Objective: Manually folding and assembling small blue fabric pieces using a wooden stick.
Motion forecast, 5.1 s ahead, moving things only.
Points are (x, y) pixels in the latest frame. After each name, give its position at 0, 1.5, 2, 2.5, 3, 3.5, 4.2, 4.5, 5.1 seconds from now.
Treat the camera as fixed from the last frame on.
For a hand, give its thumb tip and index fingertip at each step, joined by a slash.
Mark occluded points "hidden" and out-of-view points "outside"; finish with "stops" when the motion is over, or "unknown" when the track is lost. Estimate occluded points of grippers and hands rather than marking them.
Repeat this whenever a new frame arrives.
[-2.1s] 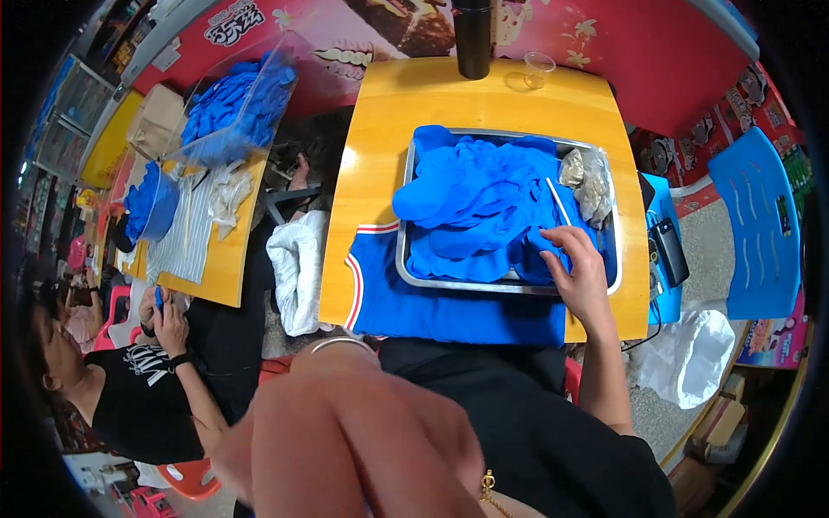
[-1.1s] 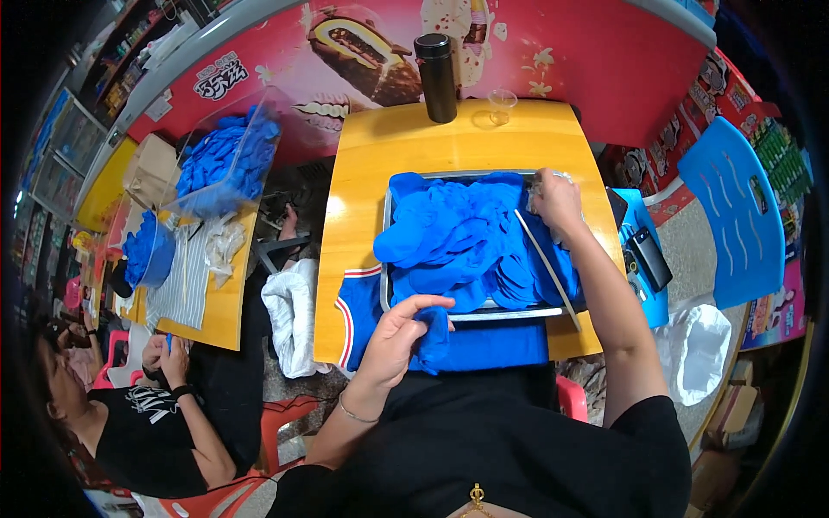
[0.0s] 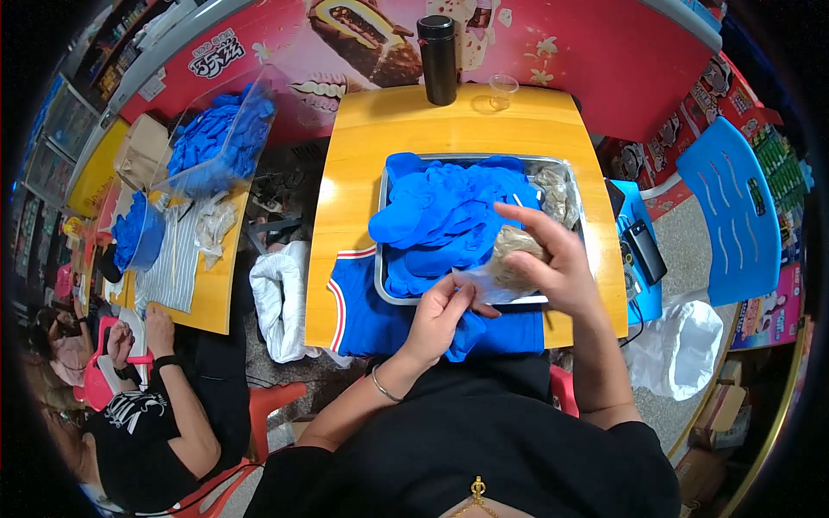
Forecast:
small blue fabric piece: (465, 333) (461, 325) (473, 330) (464, 326) (474, 326) (468, 344) (444, 304) (448, 310) (441, 312)
small clear bag of beige filling: (509, 259) (476, 291) (495, 284) (472, 285) (469, 280) (473, 321) (510, 294) (480, 314) (463, 346)
left hand: (476, 284)/(484, 286) (475, 274)/(486, 259) (474, 268)/(494, 276) (451, 256)/(497, 260) (480, 265)/(501, 250) (492, 285)/(509, 289) (440, 275)/(452, 264) (444, 286)/(446, 270) (441, 284)/(439, 270)
right hand: (516, 253)/(507, 213) (508, 256)/(526, 245) (516, 229)/(519, 217) (484, 246)/(486, 229) (503, 234)/(504, 220) (489, 364)/(479, 260) (525, 296)/(517, 282) (514, 314)/(496, 289) (490, 349)/(476, 301)

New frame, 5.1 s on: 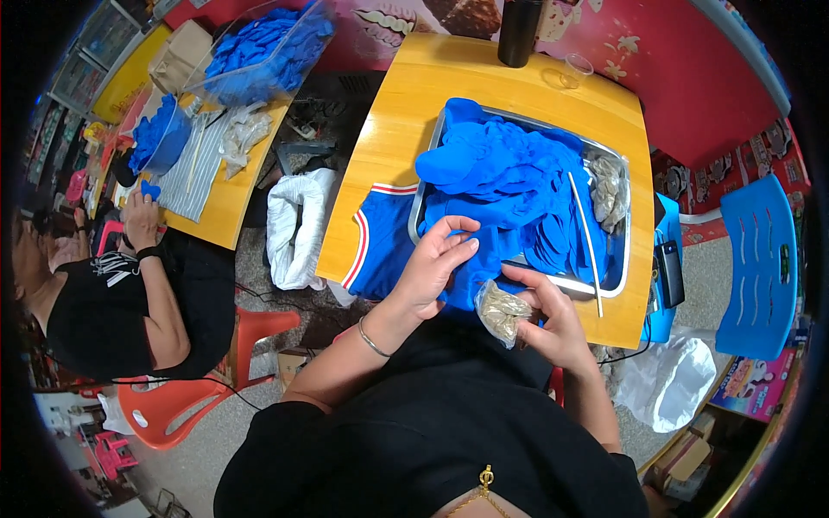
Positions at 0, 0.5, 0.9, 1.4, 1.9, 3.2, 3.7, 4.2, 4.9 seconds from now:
small blue fabric piece: (474, 269) (478, 271) (487, 270) (499, 277) (500, 275) (506, 274) (507, 265) stops
small clear bag of beige filling: (503, 311) (502, 311) (505, 308) (512, 304) (504, 315) (511, 296) (516, 291) (505, 292) (523, 282)
left hand: (481, 240)/(480, 224) (487, 248)/(483, 228) (490, 258)/(484, 239) (495, 281)/(504, 269) (491, 267)/(488, 260) (494, 277)/(494, 271) (497, 287)/(496, 281) (499, 284)/(497, 273) (506, 290)/(503, 278)
right hand: (516, 321)/(513, 267) (514, 319)/(506, 269) (511, 315)/(503, 278) (515, 304)/(509, 283) (513, 316)/(502, 297) (521, 297)/(526, 285) (523, 295)/(530, 283) (517, 297)/(528, 287) (523, 286)/(536, 275)

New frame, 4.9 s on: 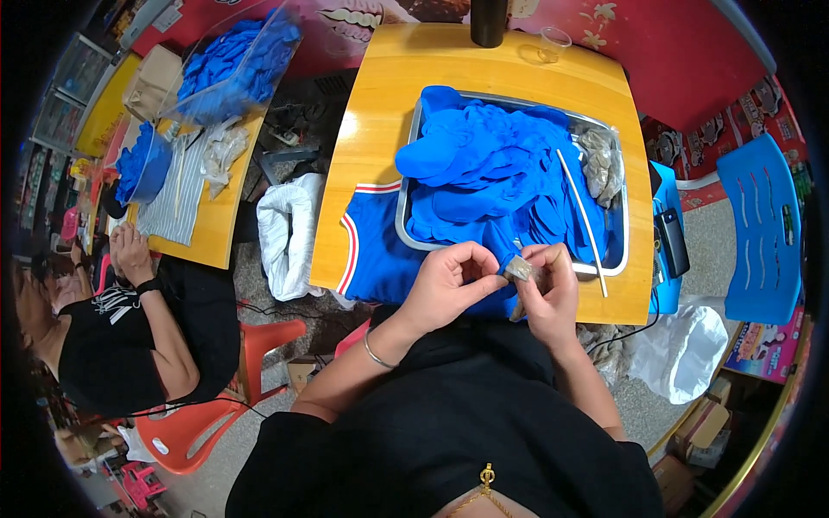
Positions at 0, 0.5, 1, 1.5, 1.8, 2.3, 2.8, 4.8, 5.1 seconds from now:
small blue fabric piece: (500, 251) (503, 242) (503, 244) (510, 245) (503, 249) (499, 244) (496, 247) (492, 255) (489, 274)
left hand: (502, 282)/(498, 269) (501, 263)/(493, 256) (504, 269)/(502, 259) (504, 270)/(502, 260) (505, 270)/(502, 260) (498, 269)/(493, 259) (495, 262)/(492, 253) (507, 261)/(504, 241) (506, 279)/(510, 263)
right hand: (520, 275)/(532, 262) (517, 274)/(521, 259) (521, 278)/(525, 263) (523, 271)/(527, 260) (523, 267)/(527, 257) (515, 278)/(521, 267) (511, 259)/(516, 233) (505, 263)/(516, 240) (501, 266)/(514, 249)

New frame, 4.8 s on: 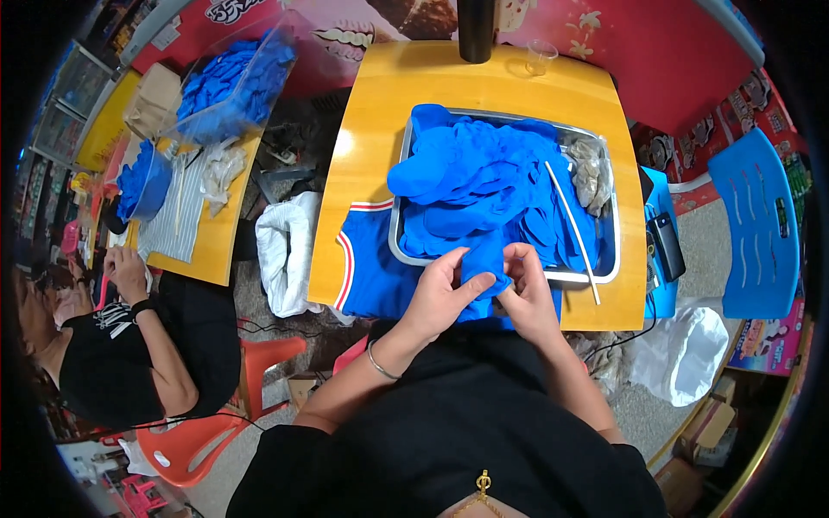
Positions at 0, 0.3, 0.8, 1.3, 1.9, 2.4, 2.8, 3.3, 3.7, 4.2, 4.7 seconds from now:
small blue fabric piece: (483, 269) (481, 288) (470, 293) (479, 307) (461, 298) (455, 296) (454, 303) (464, 305) (459, 309) (464, 312) (456, 311)
small clear bag of beige filling: hidden (506, 289) (493, 318) (486, 339) (478, 304) (477, 304) (478, 299) (482, 296) (482, 302) (479, 304) (469, 308)
left hand: (497, 275)/(494, 255) (497, 292)/(501, 276) (479, 287)/(489, 286) (484, 296)/(495, 301) (467, 311)/(472, 288) (453, 292)/(454, 289) (450, 301)/(443, 295) (460, 304)/(458, 296) (465, 313)/(463, 303) stops
right hand: (496, 277)/(506, 253) (492, 280)/(505, 262) (493, 322)/(500, 280) (503, 332)/(497, 320) (494, 307)/(487, 286) (489, 306)/(474, 292) (480, 309)/(477, 293) (485, 298)/(491, 286) (481, 307)/(487, 290) (486, 309)/(489, 295) (487, 308)/(484, 302)

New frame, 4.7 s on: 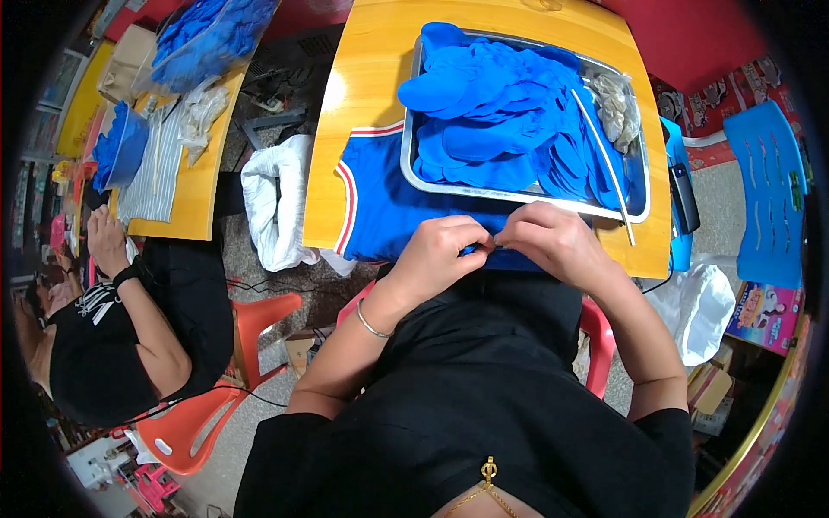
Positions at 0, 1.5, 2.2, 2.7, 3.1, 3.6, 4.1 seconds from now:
small blue fabric piece: (482, 247) (489, 245) (510, 232) (502, 230) (501, 234) (504, 239) (500, 241)
small clear bag of beige filling: (499, 242) (508, 246) (511, 243) stops
left hand: (486, 248)/(488, 240) (478, 242)/(478, 235) (504, 238)/(502, 233) (499, 235)/(496, 233) (499, 241)/(496, 237) stops
right hand: (519, 242)/(517, 235) (523, 249)/(514, 235) (536, 252)/(533, 243) (532, 241)/(522, 229) (531, 244)/(531, 237) stops

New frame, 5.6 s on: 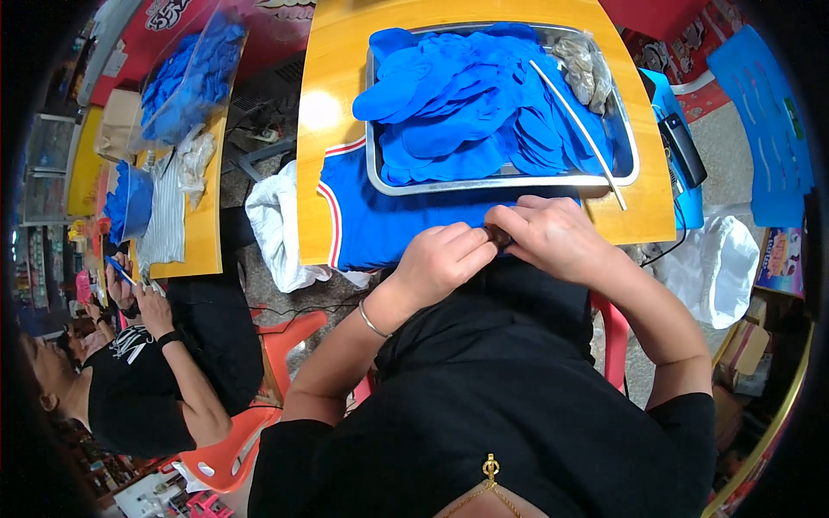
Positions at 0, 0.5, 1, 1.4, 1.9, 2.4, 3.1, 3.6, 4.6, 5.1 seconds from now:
small blue fabric piece: (492, 237) (501, 242) (499, 242) (493, 243) (496, 241) (486, 243) (480, 243) (476, 246) (468, 249) (468, 249)
small clear bag of beige filling: (499, 237) (500, 235) (496, 244) (488, 244) (484, 240) (481, 236) hidden hidden hidden hidden
left hand: (486, 254)/(490, 246) (489, 254)/(495, 238) (487, 262)/(488, 248) (482, 256)/(480, 244) (487, 257)/(483, 240) (479, 255)/(472, 233) (469, 246)/(462, 238) (470, 247)/(462, 240) (459, 247)/(456, 242) (461, 239)/(455, 237)
right hand: (514, 244)/(508, 223) (519, 236)/(513, 223) (520, 233)/(513, 222) (517, 235)/(513, 226) (522, 228)/(522, 224) (523, 230)/(508, 227) (507, 251)/(510, 233) (502, 252)/(492, 241) (504, 251)/(484, 244) (496, 248)/(487, 241)

